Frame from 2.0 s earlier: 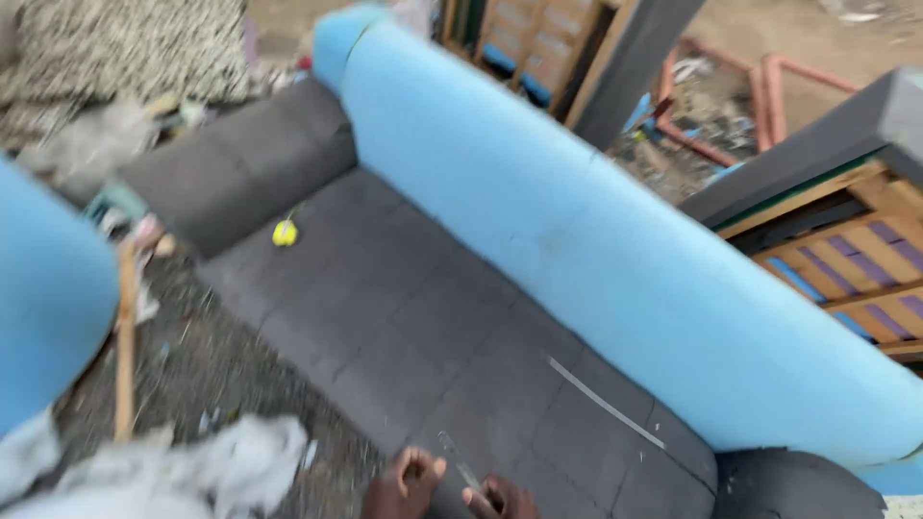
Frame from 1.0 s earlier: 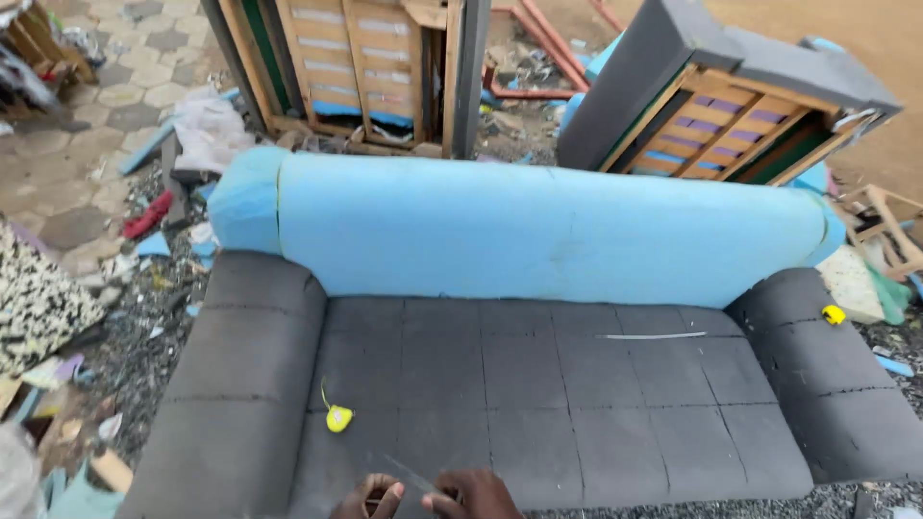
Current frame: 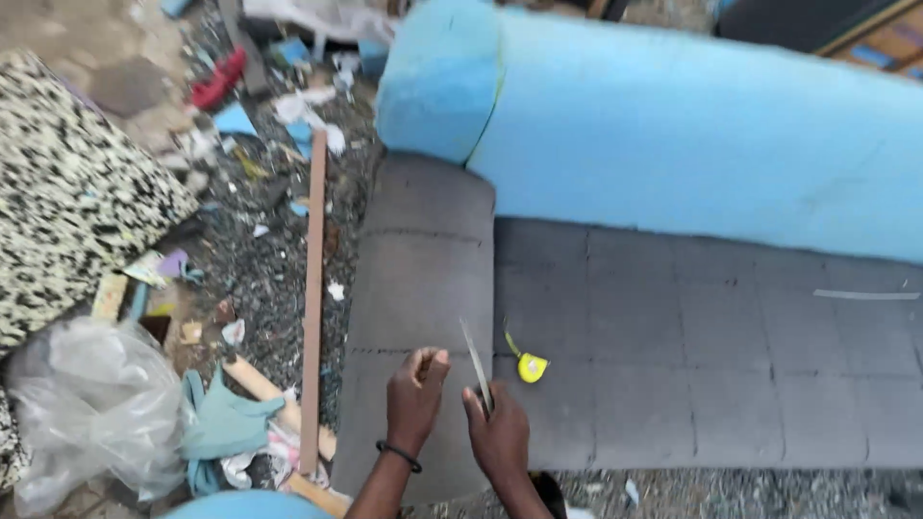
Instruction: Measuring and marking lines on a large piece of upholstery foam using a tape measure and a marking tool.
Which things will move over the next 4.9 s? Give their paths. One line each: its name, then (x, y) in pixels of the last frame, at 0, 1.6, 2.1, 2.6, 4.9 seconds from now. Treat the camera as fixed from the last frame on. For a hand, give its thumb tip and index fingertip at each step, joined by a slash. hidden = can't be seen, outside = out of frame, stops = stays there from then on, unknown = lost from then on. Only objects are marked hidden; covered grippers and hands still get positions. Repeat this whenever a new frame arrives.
long brown wooden plank: (313, 303) (316, 290) (266, 307) hidden outside
thin metal hacksaw blade: (482, 382) (406, 322) (336, 339) hidden outside
left hand: (442, 356)/(447, 359) (326, 371)/(305, 367) (279, 331)/(269, 340) unknown
right hand: (467, 392)/(483, 408) (398, 322)/(413, 327) (324, 346)/(341, 343) outside outside

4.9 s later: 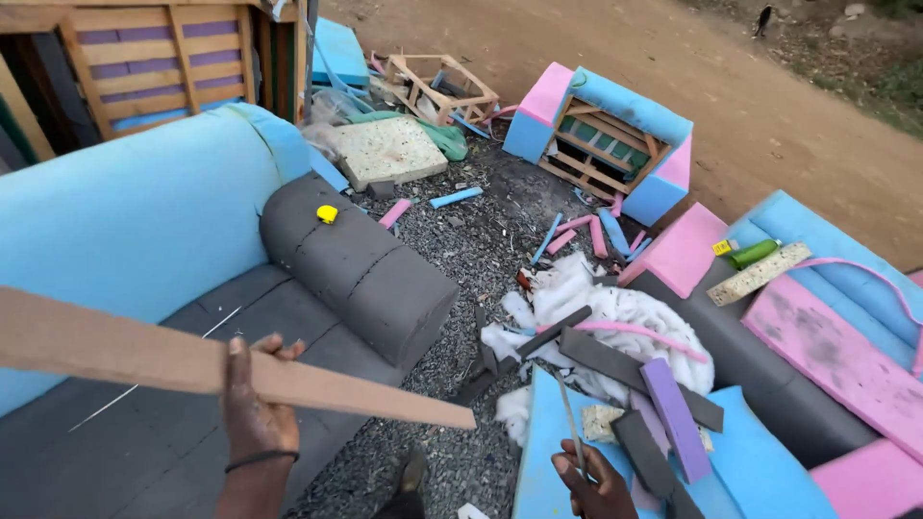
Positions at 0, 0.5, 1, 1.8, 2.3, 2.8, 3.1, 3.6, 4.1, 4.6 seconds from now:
long brown wooden plank: (216, 366) (331, 212) (400, 178) (391, 169) (368, 160) (429, 119) (423, 94) (372, 49) (337, 40) (320, 19)
thin metal hacksaw blade: (577, 440) (575, 283) (574, 191) (510, 112) (444, 91) (425, 69) (415, 61) (385, 62) (368, 57) (342, 39)
left hand: (237, 344)/(258, 344) (396, 218)/(408, 222) (435, 178)/(446, 183) (415, 155)/(405, 163) (403, 135)/(387, 148) (421, 108)/(418, 118) (417, 79)/(411, 99) (380, 39)/(363, 54) (345, 27)/(335, 50) (327, 6)/(315, 31)

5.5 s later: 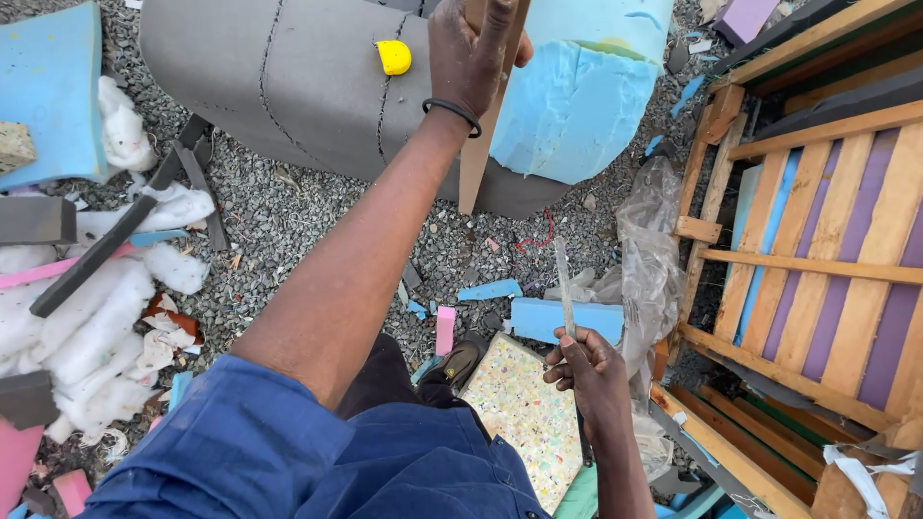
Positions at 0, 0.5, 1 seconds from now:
left hand: (509, 2)/(532, 12) (523, 23)/(537, 45) (512, 11)/(523, 11)

